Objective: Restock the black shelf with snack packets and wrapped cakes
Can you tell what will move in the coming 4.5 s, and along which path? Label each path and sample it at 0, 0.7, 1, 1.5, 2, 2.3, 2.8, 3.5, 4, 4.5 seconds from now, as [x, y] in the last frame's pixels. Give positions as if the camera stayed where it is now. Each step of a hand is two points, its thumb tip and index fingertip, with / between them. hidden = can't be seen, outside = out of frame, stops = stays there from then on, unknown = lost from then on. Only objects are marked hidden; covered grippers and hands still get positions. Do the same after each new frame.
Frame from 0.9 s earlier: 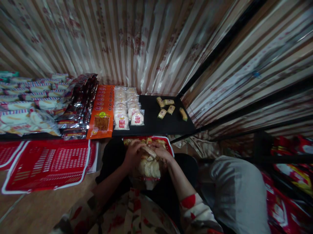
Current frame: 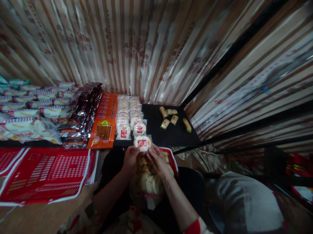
round white cake in clear wrapper with red label: [142, 144] [143, 138] [140, 133] [139, 131] stops
round white cake in clear wrapper with red label: hidden hidden hidden hidden hidden hidden hidden hidden [153, 167] [147, 159]
left hand: [140, 147]/[138, 148] [139, 153]/[141, 150] [137, 147]/[139, 142] [137, 146]/[139, 141] [136, 146]/[137, 138] [136, 149]/[140, 143] [150, 176]/[156, 176] [148, 176]/[153, 175] [144, 167]/[146, 161] [140, 160]/[140, 157]
right hand: [149, 149]/[150, 144] [147, 137]/[145, 134] [146, 132]/[145, 129] [144, 130]/[144, 126] [139, 131]/[144, 121] [145, 132]/[148, 125] [163, 168]/[166, 166] [164, 167]/[164, 168] [157, 158]/[153, 158] [153, 154]/[152, 149]

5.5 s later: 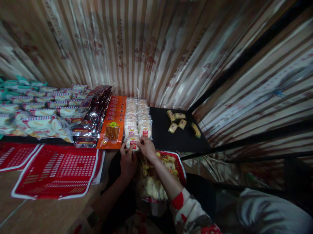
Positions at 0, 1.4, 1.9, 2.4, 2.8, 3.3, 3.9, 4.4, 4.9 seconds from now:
round white cake in clear wrapper with red label: [133, 144] [132, 134] stops
round white cake in clear wrapper with red label: hidden hidden hidden hidden hidden [154, 170] [150, 158] [147, 151] [150, 143]
left hand: [133, 153]/[135, 145] [134, 144]/[135, 135] [145, 169]/[148, 166] [151, 191]/[154, 187] [151, 186]/[155, 182] [150, 170]/[150, 166] [147, 160]/[146, 154] [145, 158]/[142, 156] [143, 158]/[143, 154]
right hand: [137, 142]/[138, 143] [146, 139]/[147, 132] [157, 159]/[154, 155] [164, 195]/[162, 177] [170, 181]/[168, 169] [159, 169]/[156, 157] [154, 163]/[155, 158] [152, 158]/[153, 153] [154, 144]/[153, 139]

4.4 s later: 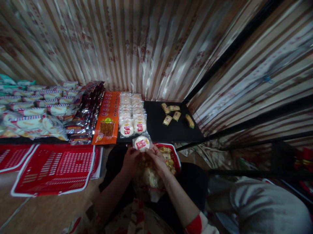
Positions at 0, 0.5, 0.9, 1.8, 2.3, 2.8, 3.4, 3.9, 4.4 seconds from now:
round white cake in clear wrapper with red label: [142, 144] [144, 135] [141, 131] stops
round white cake in clear wrapper with red label: hidden hidden hidden hidden [156, 175] [149, 165] [136, 158] [132, 161] [133, 154]
left hand: [140, 150]/[137, 148] [138, 151]/[139, 147] [138, 143]/[140, 136] [157, 182]/[157, 174] [153, 180]/[156, 168] [146, 165]/[147, 158] [130, 159]/[133, 154] [128, 164]/[133, 156] [123, 156]/[130, 159]
right hand: [146, 149]/[147, 145] [148, 136]/[148, 131] [145, 131]/[147, 124] [162, 172]/[162, 173] [160, 172]/[159, 169] [156, 166]/[151, 159] [147, 165]/[140, 152] [138, 163]/[134, 150] [138, 159]/[137, 154]

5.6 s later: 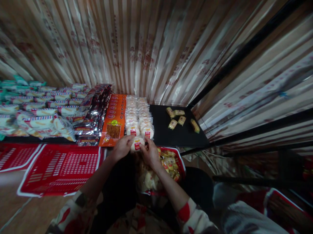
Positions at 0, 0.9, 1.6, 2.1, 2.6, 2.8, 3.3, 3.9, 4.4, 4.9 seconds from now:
round white cake in clear wrapper with red label: [137, 144] [133, 135] stops
round white cake in clear wrapper with red label: hidden hidden hidden hidden [157, 180] [158, 179] [157, 173] [149, 170] [148, 163] [144, 157]
left hand: [132, 141]/[135, 137] [131, 137]/[128, 128] [132, 139]/[131, 129] [151, 167]/[153, 165] [153, 183]/[156, 174] [152, 182]/[157, 173] [152, 177]/[156, 167] [145, 173]/[150, 172] [136, 160]/[144, 171] [138, 159]/[140, 159]
right hand: [141, 144]/[144, 137] [139, 142]/[136, 135] [151, 139]/[148, 132] [164, 168]/[163, 166] [161, 181]/[162, 174] [162, 179]/[162, 177] [163, 172]/[164, 171] [156, 173]/[153, 162] [153, 164]/[153, 165] [149, 161]/[151, 157]

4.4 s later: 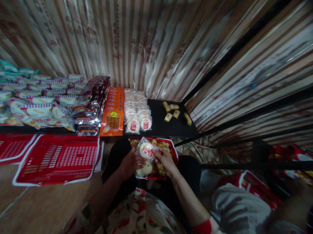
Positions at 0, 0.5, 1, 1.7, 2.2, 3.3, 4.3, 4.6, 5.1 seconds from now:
round white cake in clear wrapper with red label: [146, 150] [143, 145] [149, 132] [146, 128] [146, 125] stops
left hand: [136, 147]/[143, 156] [138, 146]/[139, 146] [143, 135]/[144, 130] [140, 134]/[141, 128] [145, 136]/[147, 131] [150, 134]/[150, 129] [139, 135]/[138, 126] [139, 132]/[137, 124] [143, 143]/[146, 138]
right hand: [152, 149]/[152, 151] [148, 147]/[150, 145] [153, 132]/[152, 132] [147, 131]/[149, 123] [147, 128]/[149, 121] [139, 95]/[137, 94] [128, 96]/[127, 94] [128, 96]/[127, 95] [148, 102]/[146, 99]

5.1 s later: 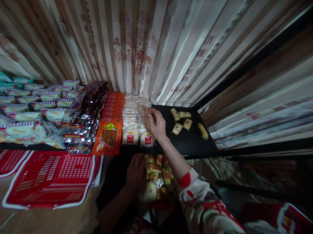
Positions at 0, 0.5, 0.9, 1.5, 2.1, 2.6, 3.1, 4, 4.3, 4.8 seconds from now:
round white cake in clear wrapper with red label: hidden hidden [155, 190] [150, 178] [140, 176] [134, 165] [129, 144] stops
round white cake in clear wrapper with red label: hidden hidden hidden [141, 197] [141, 197] [141, 197] [141, 197] [141, 197] [143, 196] [145, 186]
left hand: [142, 166]/[146, 159] [148, 184]/[147, 178] [148, 189]/[150, 186] [140, 180]/[141, 175] [134, 178]/[132, 172] [128, 163]/[134, 154] [126, 154]/[126, 143] [129, 156]/[131, 147] [136, 183]/[142, 177] [139, 184]/[143, 177]
right hand: [149, 115]/[146, 111] [154, 189]/[153, 181] [156, 191]/[158, 191] [157, 186]/[157, 185] [149, 183]/[147, 177] [139, 167]/[140, 161] [134, 147]/[135, 142] [139, 155]/[137, 145] [148, 179]/[144, 176] [150, 188]/[148, 176]

